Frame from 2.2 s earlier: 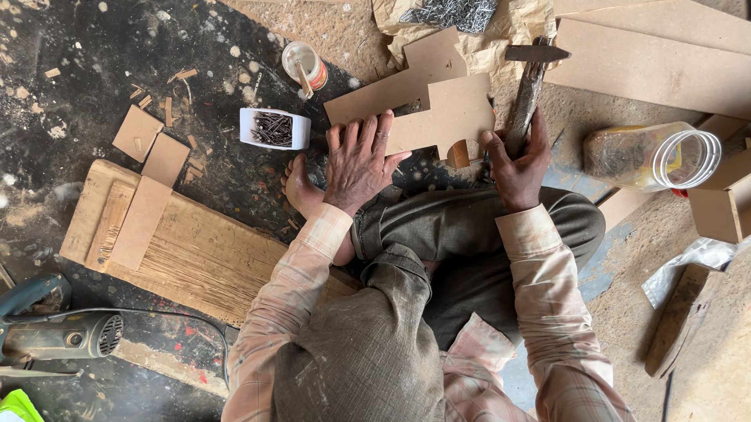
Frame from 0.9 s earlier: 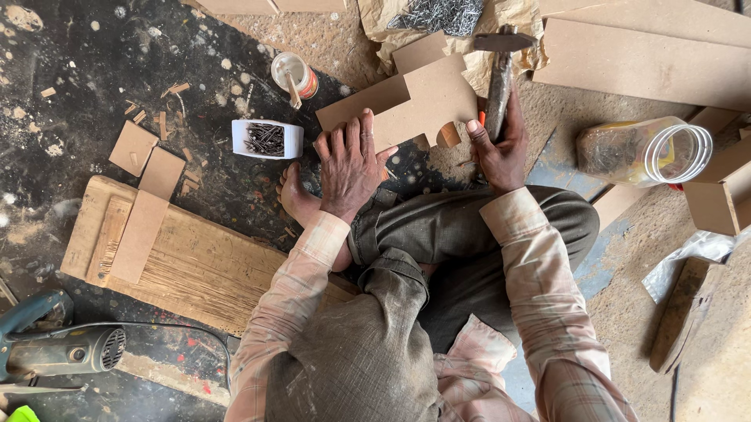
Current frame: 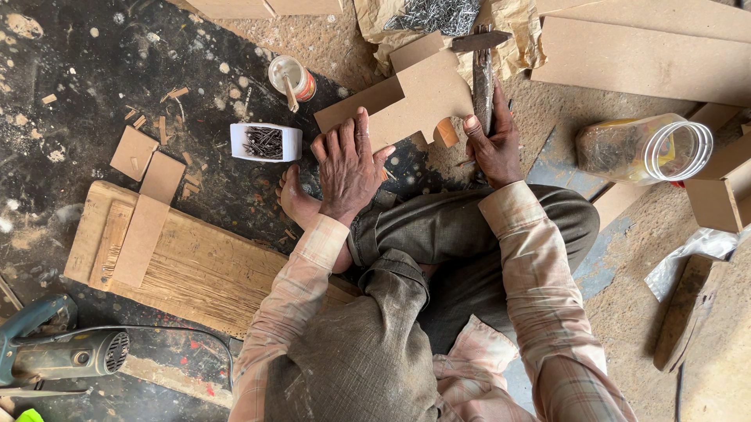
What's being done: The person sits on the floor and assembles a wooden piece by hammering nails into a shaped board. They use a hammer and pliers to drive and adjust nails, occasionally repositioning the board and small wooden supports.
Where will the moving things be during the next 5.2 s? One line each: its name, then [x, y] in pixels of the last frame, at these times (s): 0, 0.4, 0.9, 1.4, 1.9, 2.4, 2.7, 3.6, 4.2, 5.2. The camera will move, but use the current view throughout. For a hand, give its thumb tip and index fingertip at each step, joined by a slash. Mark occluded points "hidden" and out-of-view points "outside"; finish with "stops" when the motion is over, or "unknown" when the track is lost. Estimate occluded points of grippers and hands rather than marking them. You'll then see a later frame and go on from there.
hammer with wooden handle: [482, 70] [482, 71] [481, 69] [484, 97] [429, 151] [426, 145] [425, 145] [425, 144] [423, 145] [416, 144]
left hand: [391, 149]/[358, 109] [383, 152]/[371, 112] [383, 151]/[372, 112] [386, 147]/[378, 110] [389, 147]/[381, 109] [387, 146]/[379, 105] stops
right hand: [465, 116]/[495, 77] [464, 115]/[493, 76] [464, 113]/[493, 73] [482, 138]/[509, 98] [443, 189]/[434, 149] [441, 184]/[437, 145] stops

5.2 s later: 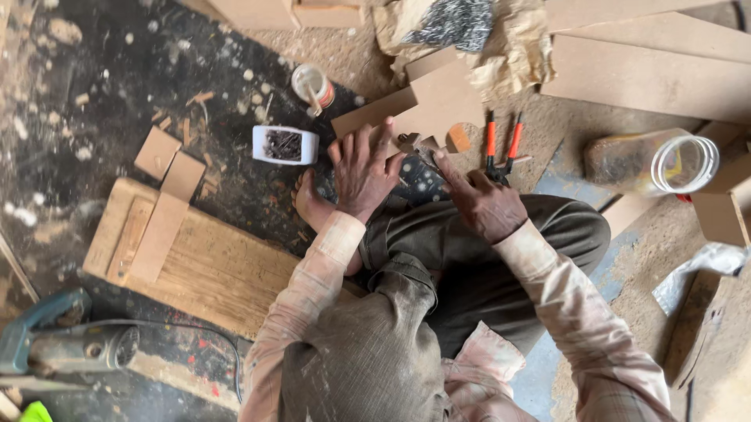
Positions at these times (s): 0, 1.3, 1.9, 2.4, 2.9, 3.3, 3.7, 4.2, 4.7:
hammer with wooden handle: [427, 154] [452, 104] [451, 105] [461, 104] [452, 118] [446, 129] [443, 139] [439, 135] [432, 130]
truck-shaped board assembly with wooden blocks: [428, 110] [421, 122] [421, 122] [409, 132] [418, 127] [430, 123] [435, 111] stops
left hand: [402, 155]/[387, 115] [363, 170]/[347, 134] [365, 172]/[347, 134] [270, 146]/[257, 135] [364, 98]/[364, 82] [389, 95]/[382, 81] [402, 45]/[404, 32] [400, 42]/[396, 37] [396, 43]/[396, 33]
right hand: [449, 193]/[443, 158] [432, 145]/[446, 128] [432, 148]/[443, 132] [440, 146]/[451, 134] [432, 162]/[444, 142] [428, 172]/[436, 154] [425, 181]/[432, 163] [420, 178]/[426, 162] [414, 173]/[420, 155]

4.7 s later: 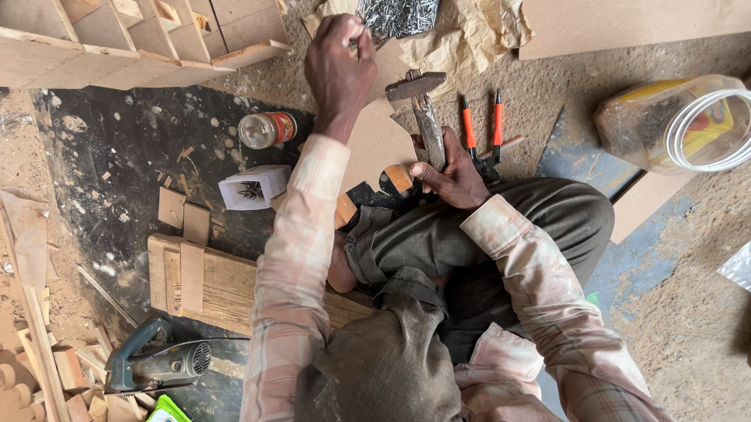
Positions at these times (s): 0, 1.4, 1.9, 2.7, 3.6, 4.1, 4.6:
hammer with wooden handle: [424, 111] [423, 104] [428, 102] [431, 101] [433, 100] [433, 99] [451, 100]
left hand: [363, 24]/[359, 14] [375, 150]/[379, 144] [390, 150]/[386, 146] [391, 150]/[388, 149] [392, 148]/[387, 147] [396, 148]/[391, 148] [403, 145]/[397, 146]
right hand: [411, 166]/[420, 139] [416, 157]/[427, 133] [419, 157]/[429, 134] [421, 156]/[434, 135] [423, 156]/[435, 133] [424, 156]/[435, 131] [445, 152]/[459, 126]

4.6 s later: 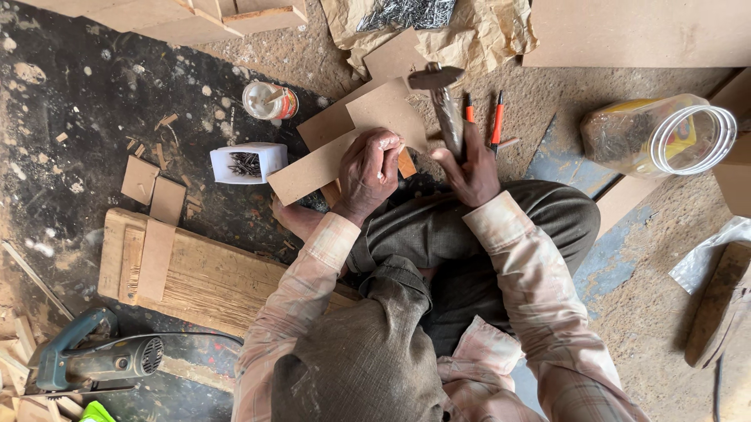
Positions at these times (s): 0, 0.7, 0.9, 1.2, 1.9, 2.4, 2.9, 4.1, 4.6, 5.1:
hammer with wooden handle: [444, 103] [445, 150] [439, 151] [442, 152] [437, 153] [432, 153] [434, 98] [435, 89] stops
left hand: [397, 140]/[393, 140] [404, 141]/[398, 137] [404, 140]/[399, 137] [404, 140]/[399, 137] [404, 142]/[399, 138] [401, 142]/[396, 133] [388, 134]/[335, 88] [395, 121]/[352, 91] [396, 120]/[350, 90] [399, 118]/[355, 75]
right hand: [435, 152]/[447, 130] [458, 192]/[460, 144] [458, 192]/[458, 147] [458, 190]/[458, 144] [459, 191]/[453, 150] [456, 191]/[453, 148] [423, 153]/[454, 92] [425, 142]/[450, 86] stops

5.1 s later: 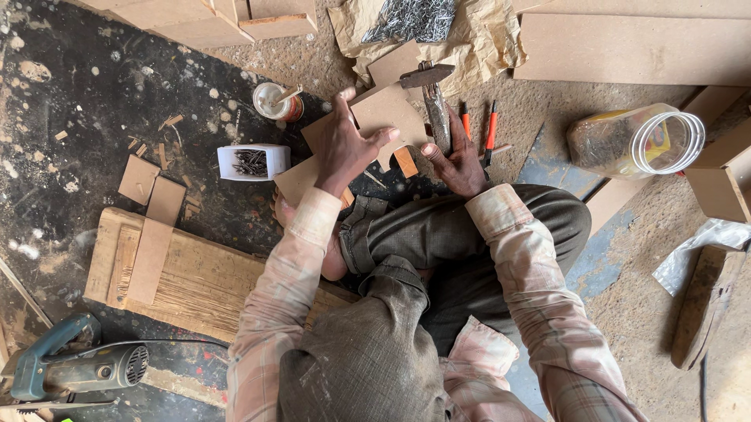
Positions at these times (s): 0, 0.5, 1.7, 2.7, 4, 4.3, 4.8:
hammer with wooden handle: [434, 101] [435, 103] [423, 102] [417, 102] [446, 106] [432, 96] [429, 99]
left hand: [396, 130]/[354, 89] [404, 155]/[393, 113] [381, 150]/[383, 127] [379, 152]/[345, 107] [389, 143]/[354, 115] [388, 143]/[353, 114] [391, 143]/[346, 116]
right hand: [423, 148]/[444, 102] [423, 151]/[443, 106] [413, 150]/[432, 107] [406, 152]/[430, 106] [432, 153]/[463, 103] [420, 144]/[445, 95] [420, 145]/[443, 100]

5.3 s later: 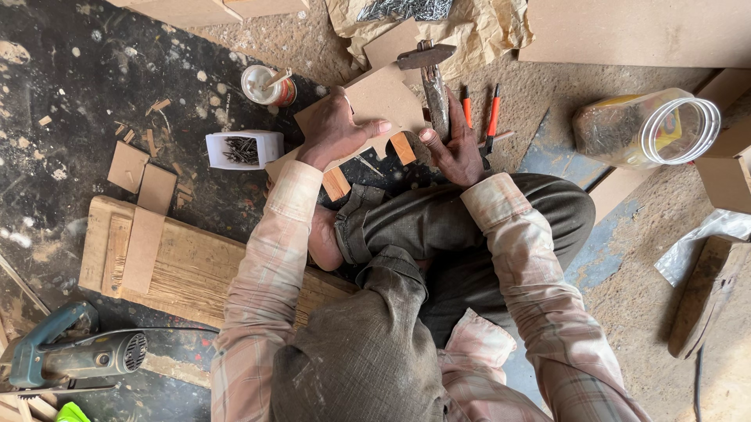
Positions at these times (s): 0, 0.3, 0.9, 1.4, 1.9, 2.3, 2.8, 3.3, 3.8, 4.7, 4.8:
hammer with wooden handle: [433, 83] [433, 82] [435, 129] [434, 132] [430, 136] [438, 132] [430, 133] [435, 131] [445, 82] [409, 69] [409, 68]
left hand: [388, 129]/[350, 105] [389, 126]/[352, 102] [396, 122]/[345, 86] [398, 119]/[347, 83] [398, 122]/[351, 88] [395, 125]/[346, 89] [393, 122]/[347, 86] [391, 125]/[348, 93] [388, 118]/[351, 92] [379, 122]/[345, 101] [379, 123]/[345, 102]
right hand: [420, 132]/[444, 86] [421, 132]/[445, 84] [453, 173]/[451, 129] [452, 173]/[451, 130] [450, 175]/[445, 135] [449, 174]/[451, 133] [447, 171]/[447, 130] [450, 172]/[454, 130] [413, 138]/[469, 77] [409, 134]/[417, 55] [405, 135]/[417, 55]

